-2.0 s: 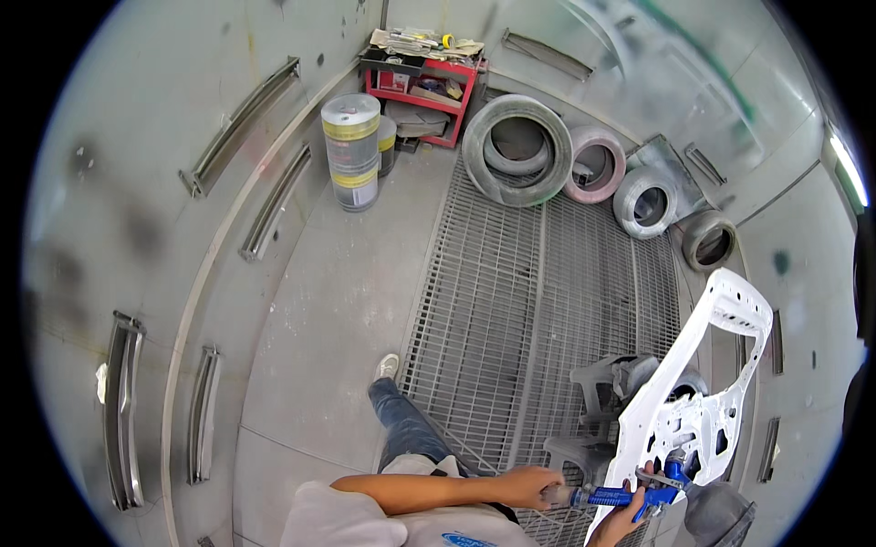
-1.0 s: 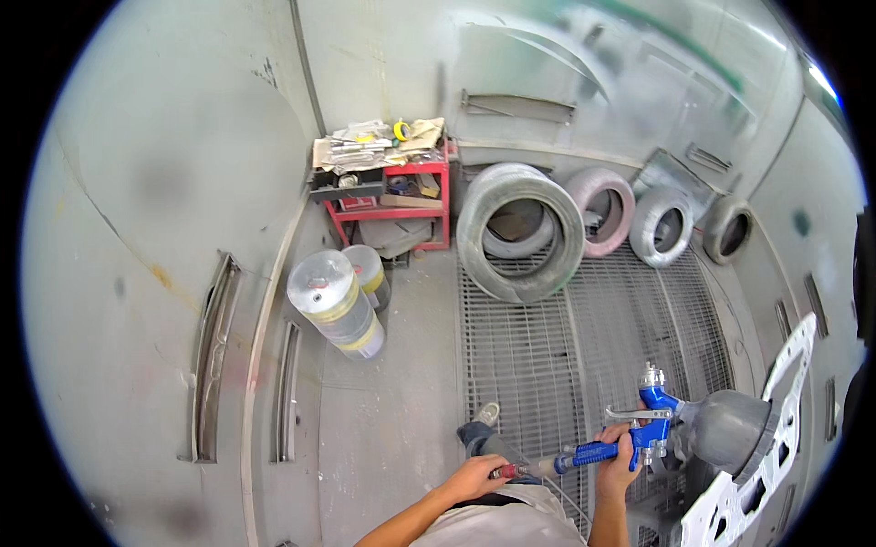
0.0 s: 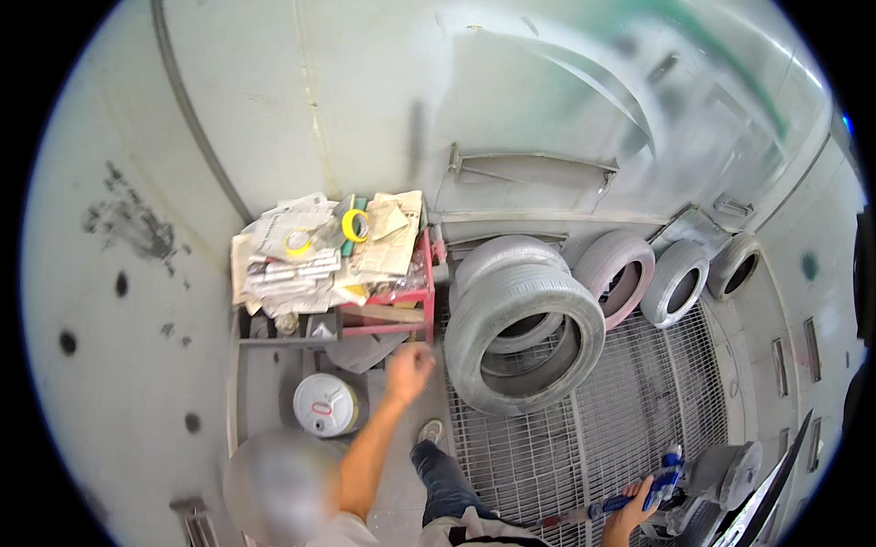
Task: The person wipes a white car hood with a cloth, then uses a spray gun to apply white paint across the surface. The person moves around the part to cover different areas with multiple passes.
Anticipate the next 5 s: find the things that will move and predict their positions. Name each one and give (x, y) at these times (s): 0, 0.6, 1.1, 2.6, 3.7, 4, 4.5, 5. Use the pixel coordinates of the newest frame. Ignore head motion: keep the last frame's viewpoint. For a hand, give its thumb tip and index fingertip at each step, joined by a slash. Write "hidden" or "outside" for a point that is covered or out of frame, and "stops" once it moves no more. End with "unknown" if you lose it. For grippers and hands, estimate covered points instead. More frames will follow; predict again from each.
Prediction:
blue spray gun with grey cup: (664, 484) (615, 492) (579, 537) hidden hidden hidden hidden hidden
beige wiping cloth: (386, 219) (390, 204) hidden outside outside hidden hidden hidden
grey air hose: (520, 526) (518, 488) outside outside hidden hidden hidden hidden
left hand: (431, 360)/(425, 352) (392, 217)/(375, 217) (473, 207)/(467, 207) outside outside unknown
right hand: (652, 478)/(643, 488) (595, 488)/(593, 496) (570, 525)/(579, 523) unknown

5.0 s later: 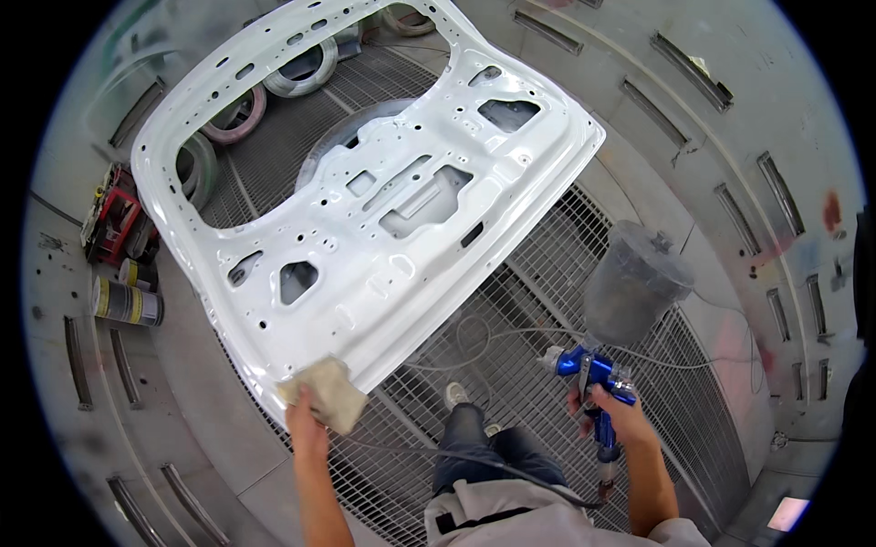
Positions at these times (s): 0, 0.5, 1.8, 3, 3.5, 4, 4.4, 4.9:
blue spray gun with grey cup: (595, 369) (623, 283) (654, 265) (609, 307) (579, 328) (566, 321) (548, 320) (564, 319)
beige wiping cloth: (326, 392) (431, 227) (554, 103) (388, 349) (244, 459) (384, 283) (260, 373) (357, 324)
grey air hose: (500, 465) (568, 341) (574, 250) (520, 381) (491, 431) (484, 441) (474, 446) (451, 358)
left hand: (300, 387)/(305, 378) (449, 244)/(432, 226) (551, 121)/(561, 109) (387, 372)/(405, 349) (262, 465)/(245, 466) (412, 294)/(399, 268) (283, 381)/(266, 368) (392, 320)/(369, 310)
right hand: (594, 389)/(580, 380) (625, 286)/(607, 291) (659, 265)/(640, 274) (614, 314)/(604, 333) (576, 348)/(567, 357) (566, 341)/(561, 354) (552, 341)/(552, 356) (559, 340)/(552, 344)

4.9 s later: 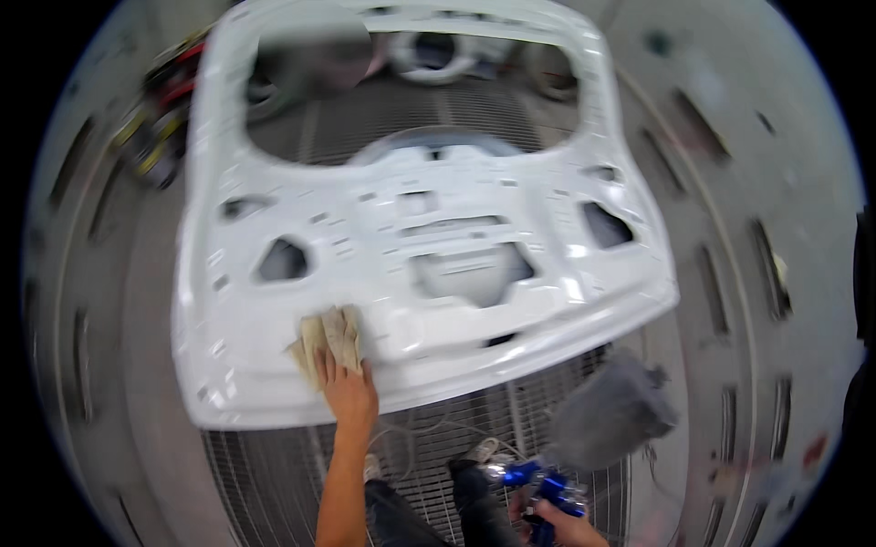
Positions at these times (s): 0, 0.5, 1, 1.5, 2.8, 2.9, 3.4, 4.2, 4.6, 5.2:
blue spray gun with grey cup: (550, 483) (688, 436) (762, 358) (761, 293) (726, 194) (717, 181) (688, 134) (635, 76) (602, 39) (529, 0)
beige wiping cloth: (327, 343) (526, 288) (608, 279) (611, 202) (594, 113) (567, 71) (584, 114) (532, 34) (565, 38) (488, 11)
grey air hose: (404, 451) (632, 475) (713, 401) (747, 333) (719, 211) (708, 200) (687, 156) hidden hidden (550, 22)
left hand: (366, 364)/(349, 338) (561, 307)/(550, 285) (632, 299)/(627, 278) (637, 213)/(628, 197) (631, 113)/(614, 112) (605, 74)/(593, 70) (603, 119)/(597, 107) (563, 35)/(549, 26) (590, 43)/(576, 32) (512, 9)/(497, 6)
right hand: (533, 502)/(520, 500) (686, 444)/(673, 443) (756, 367)/(748, 363) (759, 300)/(751, 298) (730, 203)/(723, 199) (719, 189)/(714, 189) (693, 142)/(687, 141) (641, 82)/(635, 82) (609, 44)/(601, 45) (537, 5)/(528, 5)

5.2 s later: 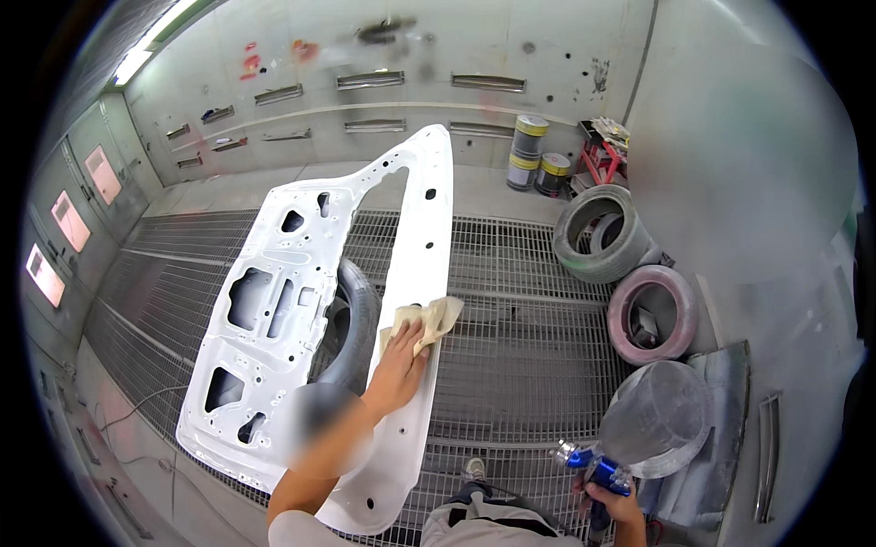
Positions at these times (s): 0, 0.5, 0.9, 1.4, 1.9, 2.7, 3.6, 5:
blue spray gun with grey cup: (602, 468) (595, 334) (574, 250) (568, 220) (551, 193) (596, 187) (626, 198) (462, 138)
beige wiping cloth: (426, 321) (419, 223) (420, 156) (431, 199) (396, 145) (519, 161) (633, 129) hidden
grey air hose: (527, 503) (570, 377) (490, 297) hidden hidden hidden hidden (573, 303)
left hand: (424, 353)/(427, 328) (422, 231)/(423, 247) (425, 157)/(426, 172) (440, 215)/(439, 208) (362, 147)/(364, 157) (522, 156)/(521, 157) (610, 165)/(609, 169) (577, 371)/(574, 379)
right hand: (587, 484)/(588, 468) (584, 349)/(579, 340) (577, 262)/(566, 252) (569, 230)/(561, 225) (547, 200)/(540, 197) (588, 185)/(590, 182) (618, 188)/(617, 202) (471, 154)/(456, 150)

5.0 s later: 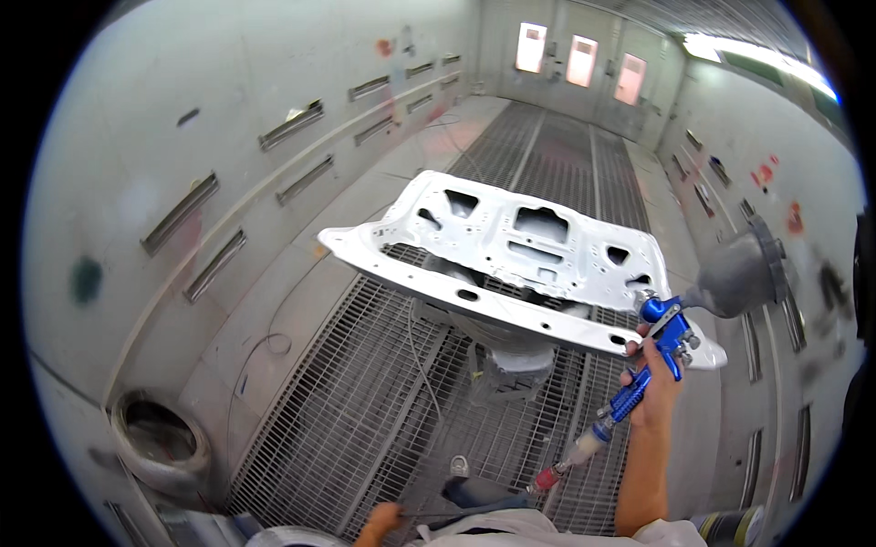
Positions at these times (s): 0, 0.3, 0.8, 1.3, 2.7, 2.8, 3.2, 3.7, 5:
blue spray gun with grey cup: (671, 325) (551, 247) (384, 184) (334, 149) (443, 115) (456, 118) (474, 106) (452, 107) (364, 144)
grey air hose: (465, 511) (377, 450) (222, 281) (232, 183) (351, 139) (364, 136) (395, 118) (429, 105) (360, 138)
left hand: (407, 520)/(401, 515) (320, 468)/(315, 478) (198, 285)/(192, 294) (225, 173)/(216, 179) (319, 156)/(316, 155) (332, 150)/(329, 150) (379, 127)/(373, 126) (443, 97)/(448, 96) (380, 151)/(382, 148)
right hand: (650, 340)/(654, 324) (533, 264)/(539, 253) (371, 191)/(385, 188) (324, 154)/(335, 155) (437, 115)/(440, 118) (448, 119)/(452, 120) (466, 108)/(465, 111) (443, 104)/(453, 109) (366, 140)/(368, 149)

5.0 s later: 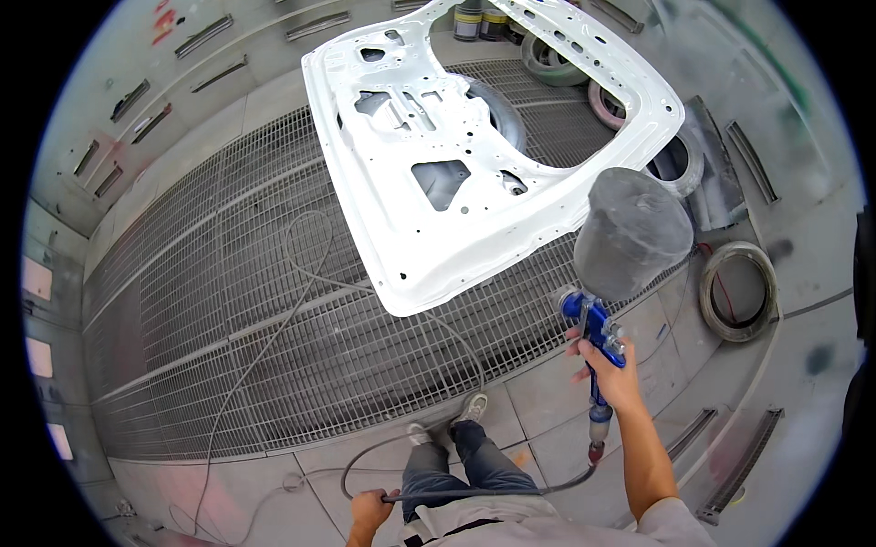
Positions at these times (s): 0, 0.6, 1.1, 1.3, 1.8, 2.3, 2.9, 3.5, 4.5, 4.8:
blue spray gun with grey cup: (595, 317) (526, 302) (572, 283) (594, 253) (741, 136) (583, 273) (460, 371) (396, 268) (291, 59) (288, 67)
grey air hose: (486, 492) (495, 489) (580, 453) (609, 423) (695, 319) (579, 430) (281, 500) (193, 350) (191, 149) (188, 139)
left hand: (399, 492)/(383, 503) (415, 499)/(403, 514) (473, 473)/(462, 477) (492, 465)/(484, 462) (599, 404)/(585, 412) (467, 461)/(455, 473) (195, 485)/(194, 484) (144, 353)/(140, 366) (147, 197)/(146, 197) (154, 168)/(154, 168)
right hand: (581, 343)/(582, 316) (523, 329)/(522, 332) (581, 304)/(569, 300) (604, 276)/(593, 273) (736, 149)/(739, 130) (590, 307)/(593, 263) (432, 392)/(442, 373) (376, 275)/(381, 277) (281, 64)/(285, 66) (279, 70)/(282, 74)

